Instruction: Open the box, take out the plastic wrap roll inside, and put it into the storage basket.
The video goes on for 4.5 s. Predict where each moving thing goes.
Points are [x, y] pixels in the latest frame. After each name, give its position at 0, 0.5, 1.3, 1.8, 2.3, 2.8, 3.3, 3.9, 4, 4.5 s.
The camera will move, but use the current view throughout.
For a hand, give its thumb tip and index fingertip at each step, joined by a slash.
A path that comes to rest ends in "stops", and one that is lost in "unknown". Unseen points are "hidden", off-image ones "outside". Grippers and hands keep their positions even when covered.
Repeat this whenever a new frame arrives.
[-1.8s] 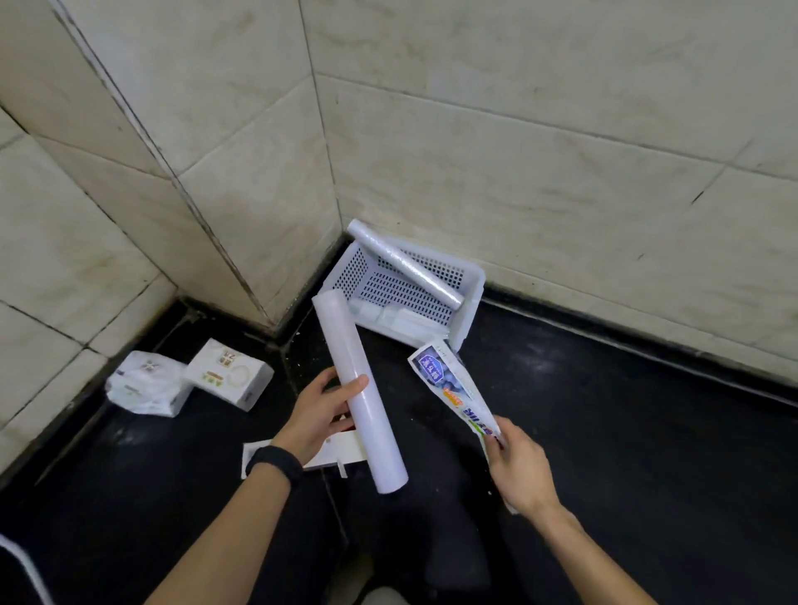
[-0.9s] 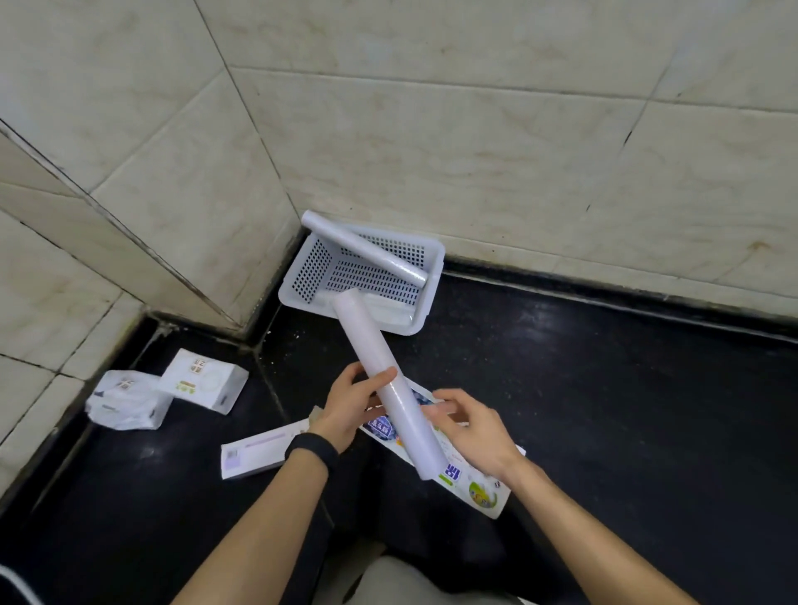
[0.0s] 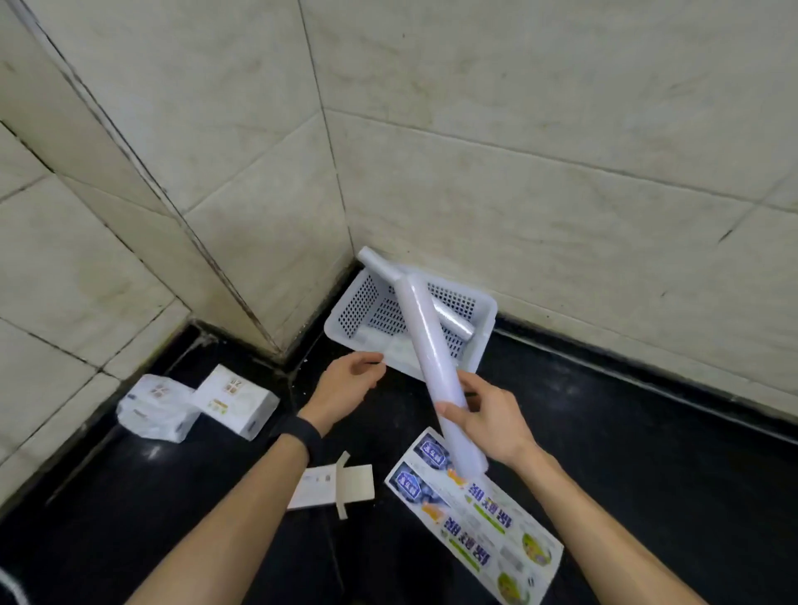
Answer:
thick plastic wrap roll: [440, 374] [398, 286] [402, 296] stops
small roll of clear plastic bags: [404, 353] [404, 353] [404, 353] [404, 353] [413, 357] [417, 360] [444, 326] [458, 330] [449, 328] [379, 344]
small roll of clear plastic bags: [373, 341] [373, 341] [373, 341] [373, 341] [373, 341] [373, 341] [391, 349] [392, 342] [387, 322] [338, 314]
left hand: [384, 365]/[384, 357] [352, 333]/[337, 306] [354, 334]/[338, 318] [357, 339]/[337, 316] [356, 339]/[338, 317] [356, 339]/[338, 318] [377, 333]/[385, 326] [380, 335]/[383, 331] [374, 317]/[372, 315] [329, 323]/[325, 319]
right hand: [440, 404]/[447, 372] [414, 319]/[421, 300] [416, 323]/[423, 300] [428, 333]/[428, 303] [422, 353]/[421, 340] [421, 364]/[423, 357] [447, 335]/[446, 324] [460, 338]/[460, 329] [454, 336]/[454, 325] [383, 343]/[382, 330]

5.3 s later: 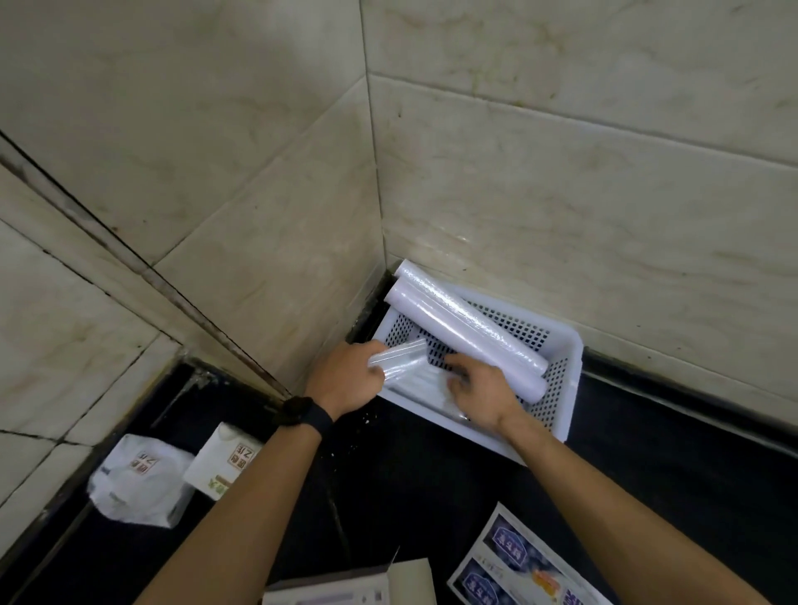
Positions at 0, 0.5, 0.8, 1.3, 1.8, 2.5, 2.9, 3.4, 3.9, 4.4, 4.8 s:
thick plastic wrap roll: [465, 341] [465, 341] [465, 341] [465, 341] [465, 341] [460, 335] [458, 334] [526, 284] [464, 302] [468, 316] [479, 321]
thin plastic wrap roll: [473, 317] [473, 317] [473, 317] [473, 317] [473, 317] [473, 317] [473, 317] [469, 318] [452, 338] stops
small roll of clear plastic bags: [436, 392] [461, 407] [461, 406] [458, 409] [460, 406] hidden hidden hidden hidden hidden hidden
small roll of clear plastic bags: [397, 361] [439, 387] stops
left hand: [375, 368]/[387, 361] [418, 368]/[429, 344] [418, 387]/[434, 360] [411, 373]/[432, 351] [406, 373]/[428, 347] [389, 373]/[375, 335] [389, 374]/[376, 335] [468, 292]/[433, 300] [440, 318]/[431, 321] [438, 323]/[437, 324] [437, 327]/[437, 326]
right hand: [453, 380]/[447, 355] [477, 402]/[478, 399] [469, 401]/[473, 396] [461, 395]/[469, 392] [475, 400]/[476, 388] [495, 368]/[507, 338] [499, 377]/[500, 343] [540, 350]/[560, 316] [504, 346]/[508, 318] [526, 370]/[533, 343] [550, 373]/[572, 335]

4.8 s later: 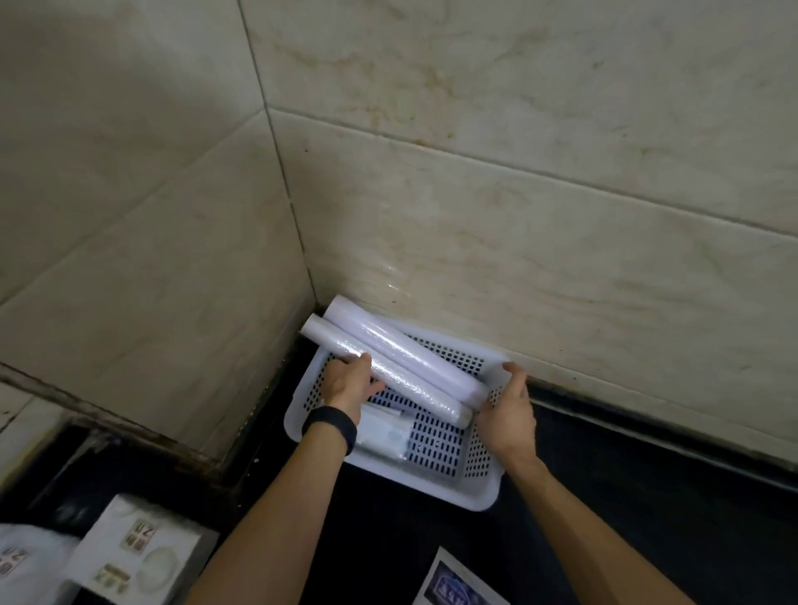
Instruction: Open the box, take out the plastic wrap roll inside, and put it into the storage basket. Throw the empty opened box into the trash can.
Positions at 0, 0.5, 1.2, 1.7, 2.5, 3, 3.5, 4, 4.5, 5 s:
boxy white tissue pack: [140, 553] [140, 553] [140, 553] [140, 553] [140, 553] [132, 529] [80, 471] [117, 478] stops
crumpled white tissue pack: [30, 565] [30, 565] [30, 565] [30, 565] [30, 565] outside outside outside [44, 466] [44, 469]
left hand: [369, 362]/[370, 361] [375, 364]/[378, 361] [396, 487]/[374, 451] outside outside outside outside outside [68, 507]/[56, 504] [78, 518]/[58, 503]
right hand: [483, 403]/[501, 362] [481, 409]/[507, 378] [506, 472]/[491, 452] outside outside/[168, 550] outside/[162, 535] [81, 533]/[113, 470] [161, 541]/[170, 480] [187, 552]/[193, 481] [179, 560]/[198, 482]

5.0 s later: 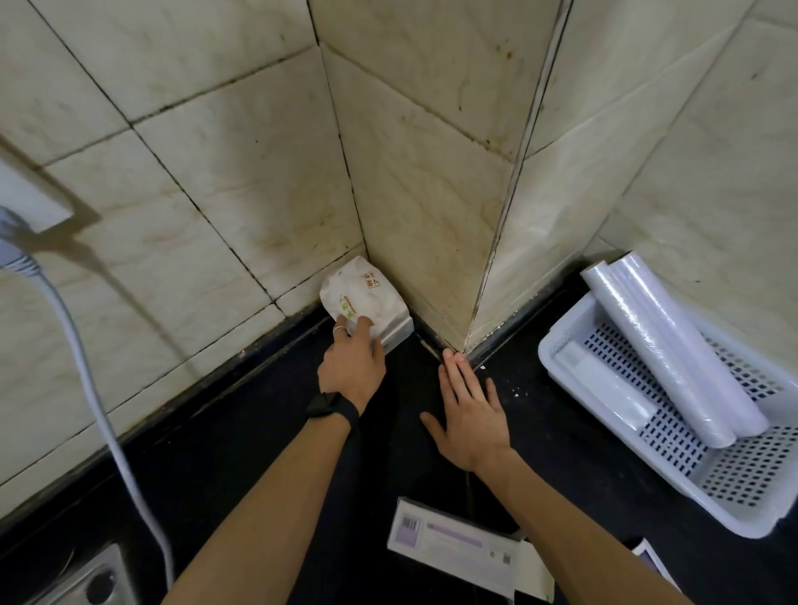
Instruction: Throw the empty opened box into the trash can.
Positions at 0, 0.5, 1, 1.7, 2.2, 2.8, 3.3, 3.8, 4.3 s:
printed plastic wrap packaging: [653, 560] [653, 560] [653, 560] outside outside hidden hidden hidden hidden
opened white and lilac box: [463, 550] [463, 550] [463, 550] [484, 567] outside hidden hidden hidden hidden
left hand: [379, 341]/[366, 324] [370, 380]/[362, 342] [465, 502]/[470, 466] outside/[509, 560] outside unknown
right hand: [425, 409]/[448, 360] [431, 407]/[445, 363] [603, 519]/[605, 470] outside outside unknown

